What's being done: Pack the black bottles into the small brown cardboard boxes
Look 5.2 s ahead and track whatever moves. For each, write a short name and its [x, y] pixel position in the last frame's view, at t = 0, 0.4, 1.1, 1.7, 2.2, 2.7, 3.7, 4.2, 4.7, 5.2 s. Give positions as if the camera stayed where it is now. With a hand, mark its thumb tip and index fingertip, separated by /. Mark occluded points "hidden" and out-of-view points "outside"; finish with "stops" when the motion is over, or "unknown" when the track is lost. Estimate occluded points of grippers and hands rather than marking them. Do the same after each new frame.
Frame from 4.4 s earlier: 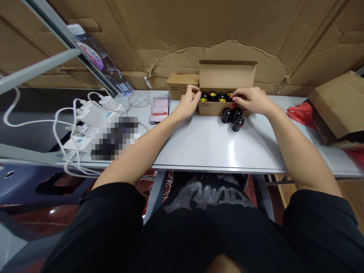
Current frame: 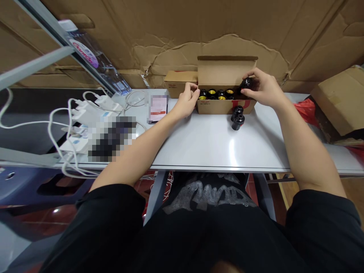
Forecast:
black bottle: [246, 85] [248, 86] [246, 87] [245, 88] [243, 89] [243, 89] [241, 91] [239, 93] stops
right hand: [237, 94]/[242, 83] [237, 94]/[241, 84] [236, 96]/[239, 85] [234, 96]/[238, 85] [236, 97]/[239, 89] [239, 98]/[238, 86] [242, 99]/[237, 87] stops

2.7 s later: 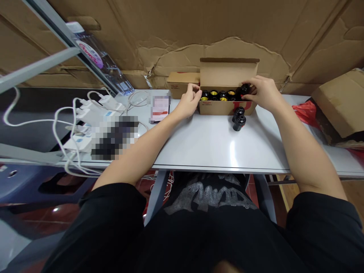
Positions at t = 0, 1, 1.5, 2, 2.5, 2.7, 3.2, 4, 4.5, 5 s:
black bottle: [239, 123] [239, 123] [239, 123] [239, 123] [239, 123] [239, 123] [236, 125] [246, 100] [252, 83] [250, 85]
right hand: [240, 99]/[239, 88] [243, 100]/[239, 89] [242, 101]/[240, 94] [242, 101]/[239, 93] [243, 100]/[239, 91] [245, 100]/[242, 92] [242, 126]/[237, 125] unknown

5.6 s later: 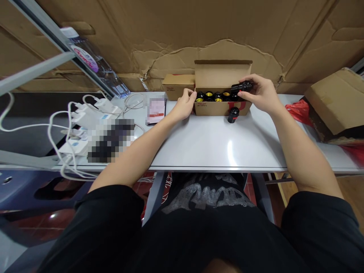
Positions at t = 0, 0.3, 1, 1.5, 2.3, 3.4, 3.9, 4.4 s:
right hand: [235, 99]/[237, 85] [235, 94]/[240, 84] [233, 96]/[238, 84] [234, 99]/[240, 84] [233, 93]/[241, 86] [237, 91]/[237, 72] [234, 90]/[232, 71] [241, 90]/[242, 66]

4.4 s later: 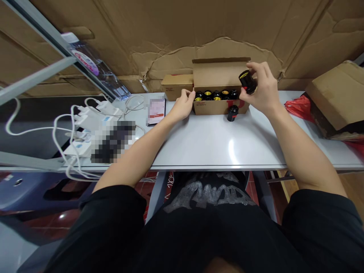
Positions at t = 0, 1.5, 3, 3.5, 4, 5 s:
black bottle: [247, 81] [239, 95] [235, 97] stops
black bottle: [233, 113] [233, 113] [226, 121] [219, 127] [241, 90] [243, 83]
right hand: [240, 88]/[240, 63] [236, 98]/[230, 92] [229, 125]/[220, 122] [220, 135]/[210, 129] [236, 103]/[234, 84] [234, 91]/[237, 79]

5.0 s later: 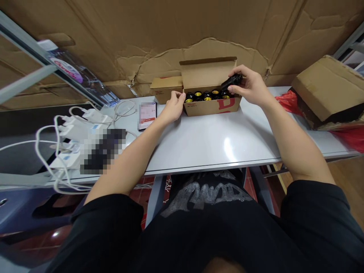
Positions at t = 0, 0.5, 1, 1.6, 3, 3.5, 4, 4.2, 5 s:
black bottle: [231, 82] [234, 81] [237, 76] [238, 76] [240, 77] [237, 79] [240, 80] [239, 84] [234, 92]
right hand: [223, 91]/[225, 78] [226, 90]/[225, 83] [229, 88]/[231, 71] [233, 86]/[232, 70] [235, 87]/[234, 72] [228, 86]/[229, 74] [234, 85]/[232, 77] [234, 89]/[232, 77] [235, 94]/[230, 98]

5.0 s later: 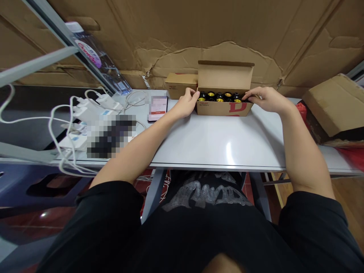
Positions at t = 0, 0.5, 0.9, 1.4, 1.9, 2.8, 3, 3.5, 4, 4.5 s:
small brown cardboard box with red logo: [224, 104] [224, 104] [224, 104] [225, 104] [224, 104] [225, 103] [224, 102] [226, 103] [247, 99] [247, 92]
left hand: [198, 92]/[197, 95] [198, 92]/[197, 95] [200, 92]/[191, 86] [207, 95]/[204, 95] [202, 99]/[197, 81] [208, 97]/[207, 92] [207, 94]/[205, 92] [209, 106]/[210, 101] [200, 99]/[196, 85] [199, 101]/[198, 86]
right hand: [246, 100]/[240, 103] [245, 98]/[238, 101] [251, 86]/[249, 86] [245, 82]/[239, 77] [239, 89]/[252, 69] [239, 96]/[234, 94] [239, 97]/[234, 95] [229, 113]/[237, 101] [252, 105]/[259, 95] [256, 95]/[260, 87]

